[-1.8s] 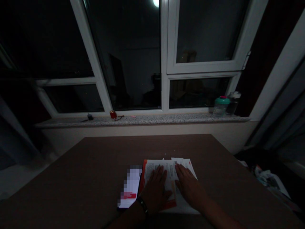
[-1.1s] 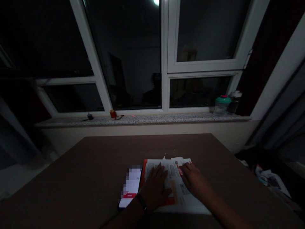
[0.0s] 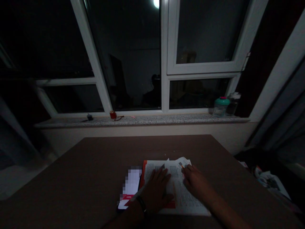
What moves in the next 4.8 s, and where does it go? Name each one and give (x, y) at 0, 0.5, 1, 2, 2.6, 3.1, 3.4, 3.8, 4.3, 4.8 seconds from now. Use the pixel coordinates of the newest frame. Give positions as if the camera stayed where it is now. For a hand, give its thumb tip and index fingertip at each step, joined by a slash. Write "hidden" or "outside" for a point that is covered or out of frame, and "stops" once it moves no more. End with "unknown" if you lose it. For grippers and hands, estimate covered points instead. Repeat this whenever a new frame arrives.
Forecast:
printed paper sheet with orange-red border: (160, 187) (160, 187) (160, 187) (161, 182) (163, 180) (164, 181) (166, 182) (167, 182) stops
small pink craft knife: (183, 168) (181, 170) (180, 171) (182, 174) (182, 174) (181, 173) (181, 173) (178, 175) (176, 185) (175, 183)
white printed paper scrap: (189, 172) (199, 182) (235, 145) hidden hidden hidden hidden hidden hidden hidden
left hand: (172, 198)/(172, 177) (174, 199)/(173, 177) (173, 199)/(173, 177) (176, 204)/(172, 179) (171, 185)/(173, 179) (171, 184)/(174, 179) (169, 182)/(172, 173) (167, 179)/(171, 173) (164, 177)/(170, 176) (165, 184)/(170, 177)
right hand: (187, 177)/(183, 175) (179, 179)/(175, 177) (183, 178)/(179, 176) (184, 175)/(181, 175) (184, 174)/(182, 175) (183, 174)/(181, 175) (182, 173)/(180, 174) (180, 176)/(177, 176) (177, 188)/(173, 187) (177, 187)/(168, 182)

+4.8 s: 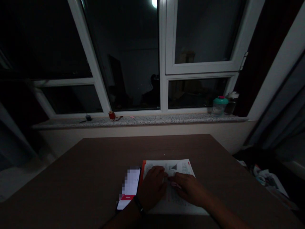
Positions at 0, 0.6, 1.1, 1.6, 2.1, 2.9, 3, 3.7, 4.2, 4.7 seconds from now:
printed paper sheet with orange-red border: (167, 184) (168, 185) (166, 185) (166, 185) (167, 186) (166, 188) (166, 188) (161, 188) stops
small pink craft knife: (174, 183) (174, 183) (175, 183) hidden hidden (176, 182) (177, 180) (184, 170) stops
left hand: (164, 184)/(169, 177) (165, 185)/(168, 178) (162, 180)/(164, 171) (157, 173)/(162, 164) (159, 179)/(163, 167) (164, 188)/(166, 174) (164, 188)/(166, 174) (162, 181)/(162, 176) stops
right hand: (176, 187)/(168, 182) (177, 185)/(168, 179) (176, 186)/(170, 184) (177, 188)/(171, 185) (176, 187)/(170, 185) (176, 184)/(170, 180) (176, 181)/(171, 179) (184, 170)/(182, 171) (186, 171)/(182, 166) (187, 172)/(181, 165)

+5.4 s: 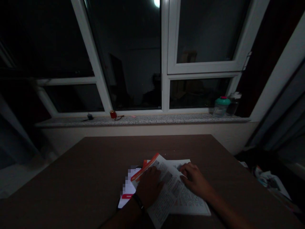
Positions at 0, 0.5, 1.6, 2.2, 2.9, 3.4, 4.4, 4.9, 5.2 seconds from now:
printed paper sheet with orange-red border: (161, 186) (165, 188) (172, 190) (172, 187) (173, 186) stops
small pink craft knife: (183, 174) (186, 170) hidden (186, 170) (186, 170) (173, 180) (177, 175) (175, 177) (176, 178)
left hand: (161, 183)/(162, 175) (165, 185)/(165, 175) (169, 198)/(176, 182) (168, 194)/(173, 179) (165, 196)/(172, 178) (166, 195)/(169, 181) (170, 205)/(175, 182) (173, 199)/(175, 179) (171, 196)/(175, 180)
right hand: (184, 176)/(180, 173) (186, 170)/(183, 167) (184, 171)/(180, 170) (187, 172)/(183, 169) (185, 170)/(183, 169) (178, 185)/(172, 183) (180, 179)/(176, 178) (178, 181)/(171, 176) (176, 180)/(170, 175)

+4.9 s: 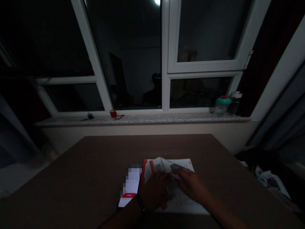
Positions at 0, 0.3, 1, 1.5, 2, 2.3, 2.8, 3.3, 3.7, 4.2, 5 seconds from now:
printed paper sheet with orange-red border: (173, 184) (173, 183) (172, 181) (173, 181) (173, 181) (173, 181) (174, 180) (174, 179) (174, 179) (173, 180) (171, 178)
left hand: (173, 198)/(175, 178) (171, 195)/(175, 179) (173, 197)/(175, 180) (171, 197)/(174, 178) (170, 195)/(173, 180) (168, 191)/(171, 179) (169, 191)/(172, 175) (169, 189)/(173, 179) (172, 195)/(174, 181) (174, 204)/(173, 191) (171, 190)/(170, 186)
right hand: (178, 180)/(171, 175) (176, 179)/(171, 174) (176, 176)/(172, 173) (176, 178)/(172, 174) (177, 181)/(172, 179) (177, 179)/(172, 175) (177, 179)/(173, 175) (177, 176)/(173, 173) (177, 177)/(173, 174) (178, 185)/(173, 182) (176, 180)/(175, 180)

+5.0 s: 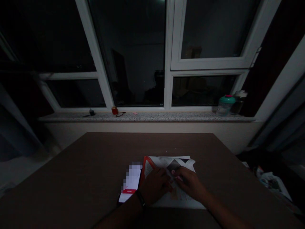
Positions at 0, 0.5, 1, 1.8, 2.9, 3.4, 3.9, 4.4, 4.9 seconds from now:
left hand: (171, 188)/(170, 184) (171, 188)/(171, 182) (170, 186)/(170, 186) (167, 186)/(168, 188) (166, 183)/(169, 181) (167, 186)/(170, 180) stops
right hand: (177, 178)/(175, 178) (176, 177)/(171, 178) (178, 177)/(174, 179) (178, 186)/(172, 187) (179, 191)/(173, 193) (179, 192)/(174, 193) (180, 193)/(174, 195) (176, 182)/(173, 184) (174, 186)/(171, 183)

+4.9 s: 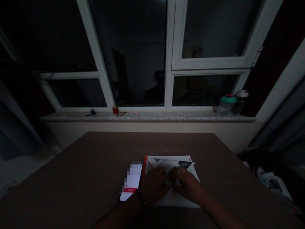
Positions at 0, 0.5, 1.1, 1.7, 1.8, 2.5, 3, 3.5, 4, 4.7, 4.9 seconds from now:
left hand: (168, 186)/(171, 181) (166, 186)/(171, 180) (165, 185)/(171, 177) (164, 190)/(167, 188) (164, 190)/(168, 188) (165, 191)/(168, 188) (161, 181)/(164, 179) (163, 182)/(164, 183) stops

